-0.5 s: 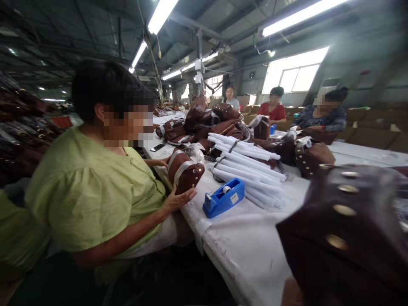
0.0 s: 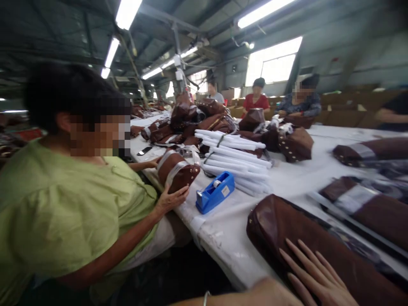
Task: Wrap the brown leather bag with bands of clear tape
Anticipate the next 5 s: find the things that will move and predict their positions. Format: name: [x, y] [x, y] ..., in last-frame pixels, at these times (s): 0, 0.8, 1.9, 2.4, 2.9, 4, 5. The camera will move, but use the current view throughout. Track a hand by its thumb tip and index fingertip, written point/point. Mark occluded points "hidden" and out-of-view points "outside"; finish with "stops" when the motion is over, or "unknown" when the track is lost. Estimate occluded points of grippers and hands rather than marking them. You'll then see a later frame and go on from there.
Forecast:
brown leather bag: [316, 251] [316, 250] [325, 267] [316, 258] [325, 264] [338, 256] [319, 264]
left hand: [316, 301]/[327, 299] [283, 252]/[292, 235] [290, 246]/[306, 235] [293, 249]/[307, 237] [284, 260]/[289, 248] [298, 241]/[299, 234] [280, 261]/[313, 271]
right hand: [289, 279]/[278, 250] [300, 272]/[313, 242] [339, 280]/[338, 247] [312, 272]/[323, 247] outside/[309, 280] outside outside/[291, 297]

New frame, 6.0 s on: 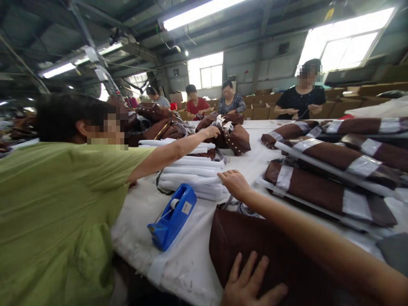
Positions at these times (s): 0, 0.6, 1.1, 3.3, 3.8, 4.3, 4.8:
brown leather bag: [280, 259] [274, 257] [280, 255] [278, 242] [273, 229] [277, 229] [266, 219]
white foam-wrapped stick: [201, 173] outside outside [321, 274] [304, 248] [310, 244] [284, 227]
left hand: [275, 294]/[287, 286] [247, 280]/[281, 274] [262, 291]/[290, 284] [260, 264]/[278, 251] [268, 258]/[272, 244] [255, 253]/[273, 235] [254, 244]/[262, 223]
right hand: [226, 181]/[221, 177] outside outside outside/[300, 267] unknown

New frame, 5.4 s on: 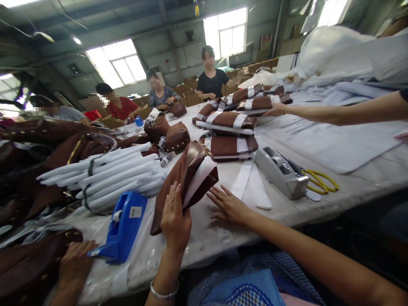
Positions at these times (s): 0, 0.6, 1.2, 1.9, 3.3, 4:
brown leather bag: [184, 183] [196, 195] [202, 208] [199, 207] [202, 207] [198, 205]
white foam-wrapped stick: [198, 181] [228, 200] hidden hidden hidden hidden
clear plastic band: [223, 223] [225, 228] [210, 195] [200, 171] [202, 171] [212, 181]
left hand: [183, 203]/[177, 186] [195, 215]/[210, 200] [213, 226]/[220, 216] [212, 226]/[220, 215] [213, 225]/[221, 213] [209, 219]/[218, 208]
right hand: [210, 220]/[207, 196] [237, 221]/[232, 222] [211, 175]/[205, 181] [206, 175]/[204, 176] [198, 173]/[201, 174] [220, 185]/[213, 184]

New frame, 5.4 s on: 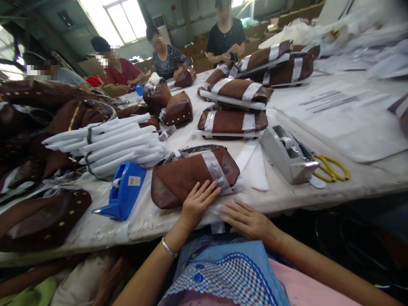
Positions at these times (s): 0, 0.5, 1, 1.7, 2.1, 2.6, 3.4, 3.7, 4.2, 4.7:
right hand: [232, 224]/[222, 216] [236, 218]/[226, 219] [236, 240]/[229, 226] [228, 195]/[219, 193] [242, 224]/[225, 218] [232, 217]/[225, 217] [232, 205]/[226, 207] [231, 203]/[226, 204] [231, 199]/[225, 200] [229, 196]/[223, 196]

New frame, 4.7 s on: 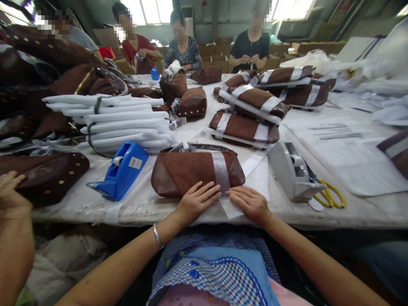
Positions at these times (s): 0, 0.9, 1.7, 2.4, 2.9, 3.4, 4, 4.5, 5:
small piece of clear tape: hidden hidden hidden hidden hidden [317, 195] [245, 192] [219, 177] [221, 177]
left hand: [210, 200]/[221, 194] [210, 198]/[221, 192] [210, 198]/[222, 190] [206, 194]/[225, 183] [205, 194]/[223, 184] [207, 193]/[224, 182] [206, 193]/[220, 179] [209, 194]/[220, 181] [209, 194]/[221, 186]
right hand: [233, 199]/[227, 198] [227, 184]/[228, 174] [221, 176]/[220, 153] [315, 171]/[315, 173] [338, 176]/[333, 175] [319, 199]/[315, 199] [250, 200]/[248, 198] [221, 176]/[223, 175] [221, 146]/[227, 145]

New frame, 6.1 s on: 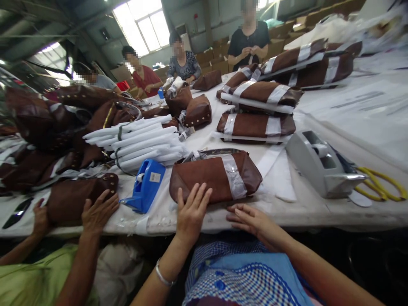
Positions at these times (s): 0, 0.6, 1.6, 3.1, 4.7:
brown leather bag: [215, 178] [213, 171] [203, 165] [191, 148] [226, 178]
white foam-wrapped stick: hidden [240, 179] [224, 172] [198, 152] hidden
clear plastic band: [233, 176] [230, 164] [222, 154] [197, 131] [248, 170]
clear plastic band: [268, 163] [268, 163] [265, 161] [220, 207] [191, 155]
left hand: [204, 203]/[211, 189] [194, 203]/[198, 188] [186, 194]/[189, 182] [174, 182]/[166, 170] [218, 205]/[227, 198]
right hand: [236, 209]/[232, 210] [215, 204]/[214, 188] [250, 179]/[246, 178] [206, 197]/[203, 178] [211, 159]/[206, 164]

